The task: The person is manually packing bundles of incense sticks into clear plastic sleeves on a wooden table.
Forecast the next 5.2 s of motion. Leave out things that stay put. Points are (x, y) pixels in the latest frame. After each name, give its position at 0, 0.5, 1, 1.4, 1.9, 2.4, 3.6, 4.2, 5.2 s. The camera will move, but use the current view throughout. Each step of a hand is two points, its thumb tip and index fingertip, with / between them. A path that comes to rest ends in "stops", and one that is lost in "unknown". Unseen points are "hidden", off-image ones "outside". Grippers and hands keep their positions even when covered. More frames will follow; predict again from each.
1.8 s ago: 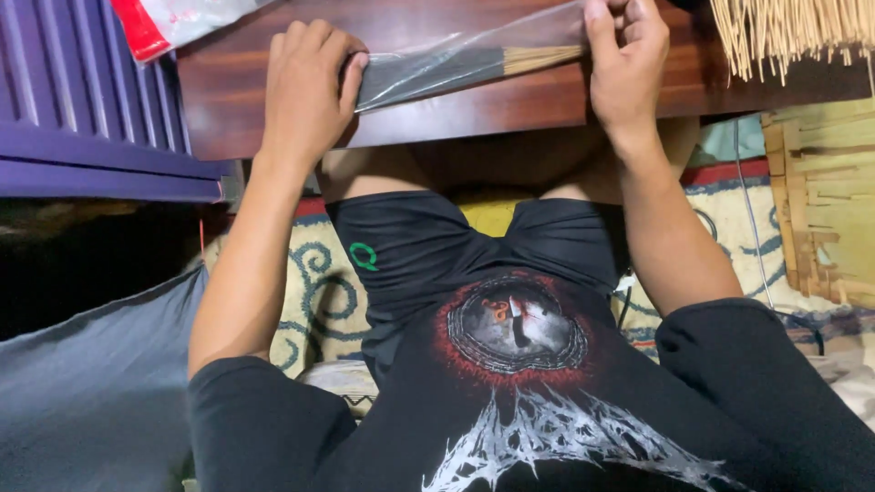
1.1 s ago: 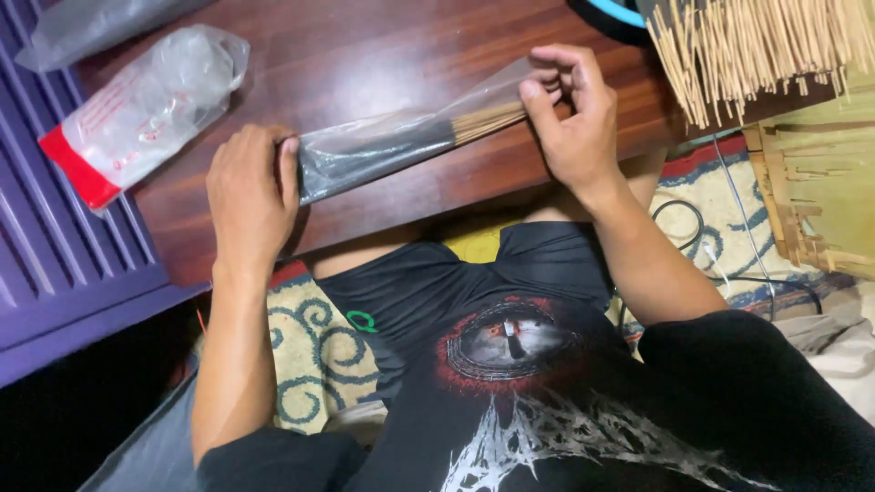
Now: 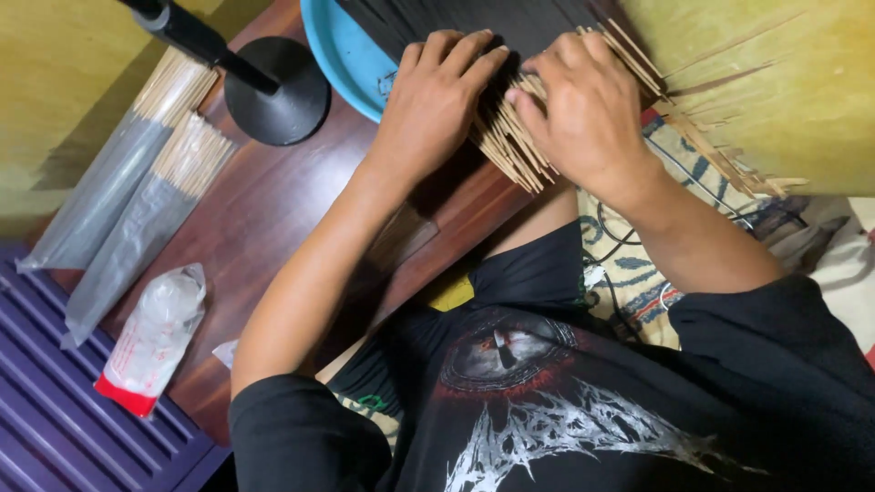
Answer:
single black incense stick: hidden hidden hidden hidden (536, 57) (640, 47) (388, 237) (368, 206) (392, 225)
left hand: (484, 88)/(498, 44) (488, 74)/(491, 58) (486, 79)/(492, 60) (485, 79)/(494, 49) (476, 92)/(477, 42) (454, 147)/(433, 93) (258, 344)/(235, 322) (258, 322)/(243, 308) (303, 308)/(297, 297)
right hand: (518, 90)/(534, 67) (519, 98)/(528, 83) (521, 97)/(523, 87) (523, 90)/(524, 84) (572, 90)/(564, 75) (682, 95)/(671, 72) (462, 194)/(450, 191) (407, 267)/(406, 223) (321, 286)/(309, 273)

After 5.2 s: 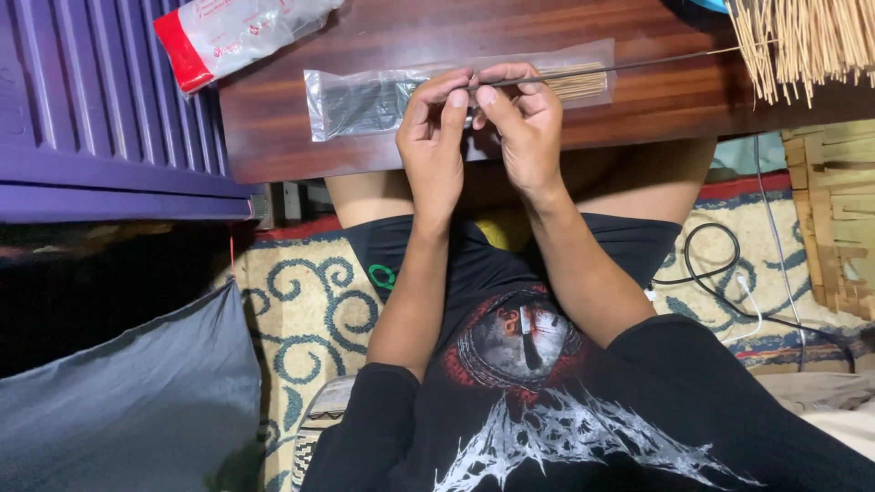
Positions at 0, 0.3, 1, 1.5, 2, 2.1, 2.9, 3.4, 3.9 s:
single black incense stick: (602, 68) (602, 68) (606, 64) (620, 69) (598, 81) (592, 80) (574, 89) (572, 92) (560, 95)
left hand: (462, 97)/(465, 83) (463, 99)/(462, 80) (469, 98)/(469, 80) (472, 98)/(474, 84) (478, 101)/(475, 82) (481, 101)/(478, 86) (478, 105)/(479, 94) (492, 110)/(491, 98) (495, 114)/(492, 96)
right hand: (484, 94)/(483, 76) (489, 94)/(490, 74) (487, 94)/(486, 75) (487, 93)/(484, 84) (498, 92)/(497, 82) (495, 94)/(493, 85) (492, 101)/(490, 91) (497, 104)/(495, 96) (504, 103)/(502, 96)

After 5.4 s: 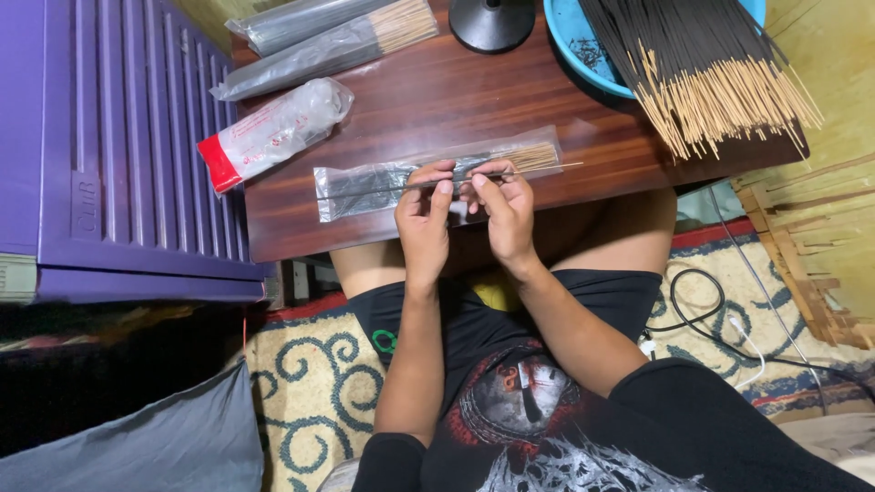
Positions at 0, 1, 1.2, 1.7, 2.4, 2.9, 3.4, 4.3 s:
single black incense stick: (448, 182) (423, 189) (408, 191) (410, 190) (419, 182) (425, 183) (442, 179) (464, 170)
left hand: (453, 184)/(454, 178) (459, 187)/(459, 179) (460, 186)/(460, 179) (459, 184)/(460, 182) (445, 183)/(443, 181) (444, 183)/(442, 180) (447, 183)/(442, 173) (434, 182)/(428, 173)

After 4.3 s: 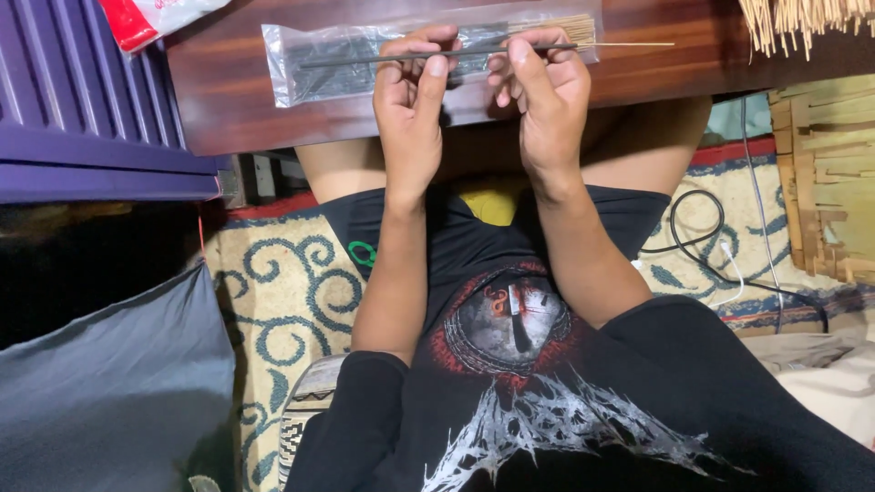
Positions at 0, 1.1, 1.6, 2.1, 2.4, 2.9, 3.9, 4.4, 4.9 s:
clear plastic sleeve of incense sticks: (429, 55) (429, 55) (429, 55) (429, 55) (429, 55) (429, 55) (429, 55) (418, 69) (414, 73)
single black incense stick: (487, 51) (556, 48) (584, 50) (604, 53) (618, 57) (603, 48) (751, 53) (764, 60) (739, 71)
left hand: (445, 65)/(437, 51) (429, 63)/(423, 50) (439, 67)/(434, 52) (453, 71)/(451, 57) (465, 76)/(461, 54) (438, 63)/(437, 44) (467, 44)/outside (448, 46)/(448, 42) (461, 56)/(455, 50)
right hand: (519, 50)/(514, 40) (509, 59)/(509, 41) (502, 61)/(502, 46) (494, 66)/(492, 52) (485, 69)/(484, 62) (615, 25)/(612, 3) outside outside (853, 80)/outside

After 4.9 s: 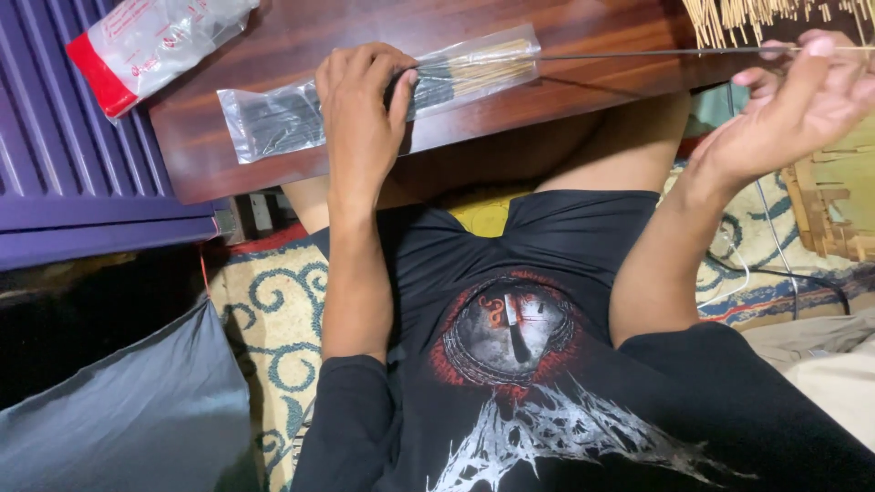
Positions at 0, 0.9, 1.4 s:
clear plastic sleeve of incense sticks: (380, 93) (404, 83) (386, 101)
right hand: (821, 48)/(855, 40) (577, 24)/outside (534, 57)/(528, 36)

